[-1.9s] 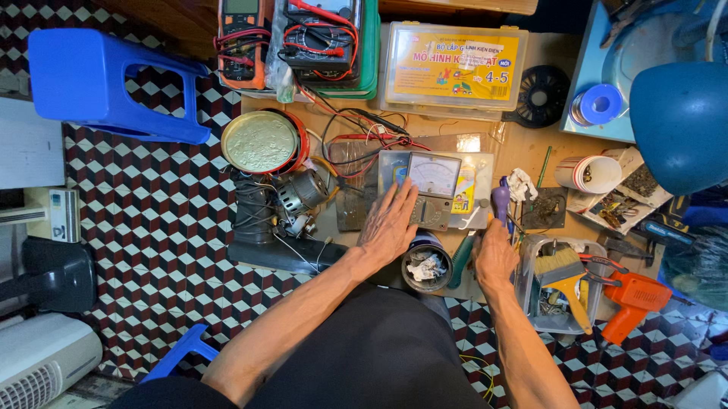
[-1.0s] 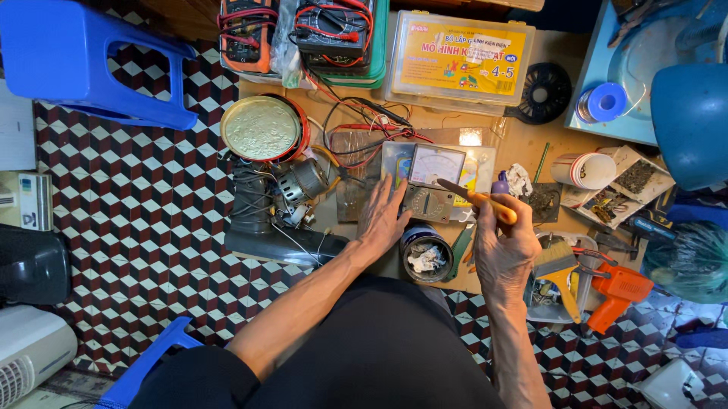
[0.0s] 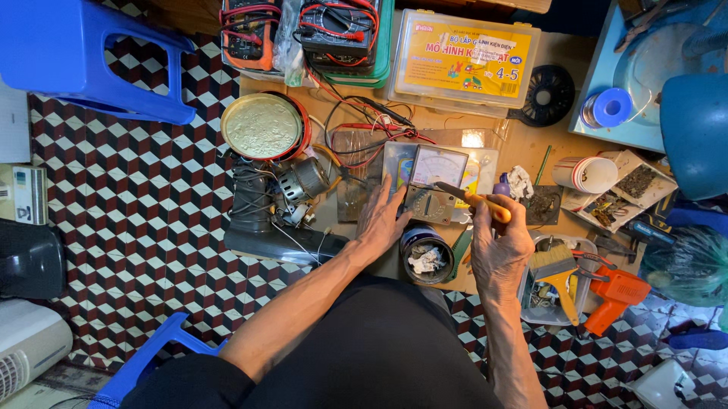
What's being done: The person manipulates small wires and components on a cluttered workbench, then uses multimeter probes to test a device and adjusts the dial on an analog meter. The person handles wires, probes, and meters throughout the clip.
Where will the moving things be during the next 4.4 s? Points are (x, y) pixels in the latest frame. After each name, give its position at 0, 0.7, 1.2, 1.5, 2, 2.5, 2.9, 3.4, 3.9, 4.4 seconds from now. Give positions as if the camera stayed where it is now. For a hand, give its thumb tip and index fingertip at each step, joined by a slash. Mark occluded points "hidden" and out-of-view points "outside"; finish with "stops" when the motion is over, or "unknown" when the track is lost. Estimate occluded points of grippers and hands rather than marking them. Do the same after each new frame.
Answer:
small knife with orange handle: (472, 201) (462, 200) (464, 198) (465, 198) (465, 197) (465, 197) (465, 197) (463, 198) (505, 191) (481, 200)
right hand: (480, 205)/(490, 198) (464, 205)/(477, 199) (466, 200)/(479, 194) (465, 199)/(479, 197) (463, 200)/(477, 197) (463, 199)/(477, 198) (463, 199)/(477, 196) (461, 199)/(474, 197) (504, 200)/(512, 192) (489, 213)/(498, 195)

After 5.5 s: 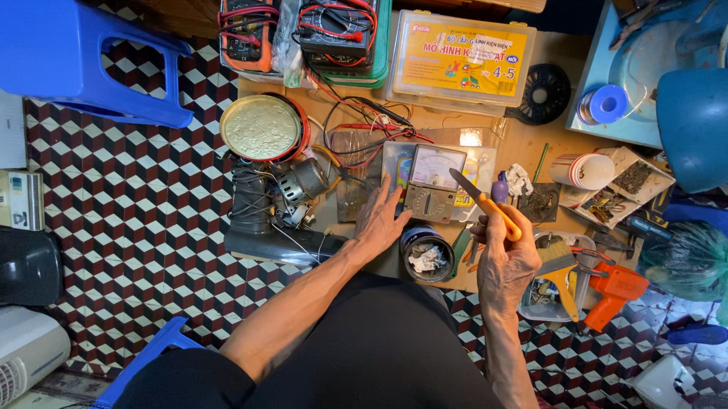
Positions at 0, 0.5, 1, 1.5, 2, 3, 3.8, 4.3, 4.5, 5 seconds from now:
small knife with orange handle: (483, 202) (434, 192) (435, 193) (492, 198) (485, 205) (471, 207) (464, 203) (456, 203) (456, 203) (506, 193)
right hand: (497, 217)/(499, 204) (448, 210)/(451, 194) (466, 201)/(456, 203) (518, 213)/(507, 211) (498, 222)/(504, 208) (483, 216)/(487, 206) (471, 212)/(480, 203) (457, 220)/(463, 203) (457, 221)/(463, 204) (508, 210)/(516, 195)

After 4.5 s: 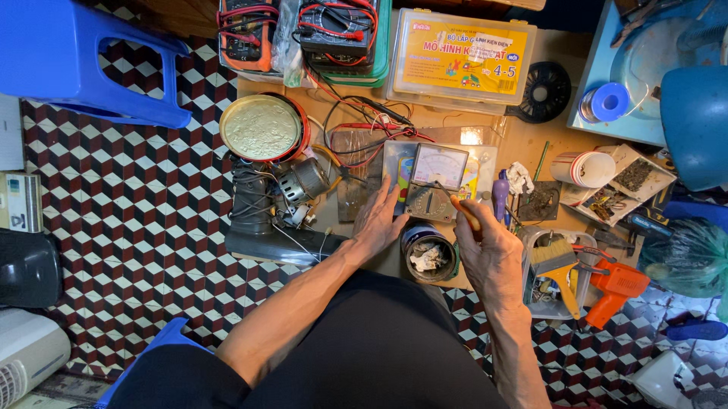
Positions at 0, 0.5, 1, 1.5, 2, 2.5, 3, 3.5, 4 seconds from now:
small knife with orange handle: (457, 202) (507, 191) (492, 192) (493, 196) (496, 198) (474, 207) (470, 204) (460, 200) (457, 200)
right hand: (458, 219)/(464, 202) (509, 209)/(517, 194) (491, 211)/(498, 195) (496, 210)/(500, 193) (502, 215)/(508, 198) (486, 218)/(489, 206) (481, 215)/(483, 202) (464, 212)/(473, 198) (457, 215)/(466, 196)

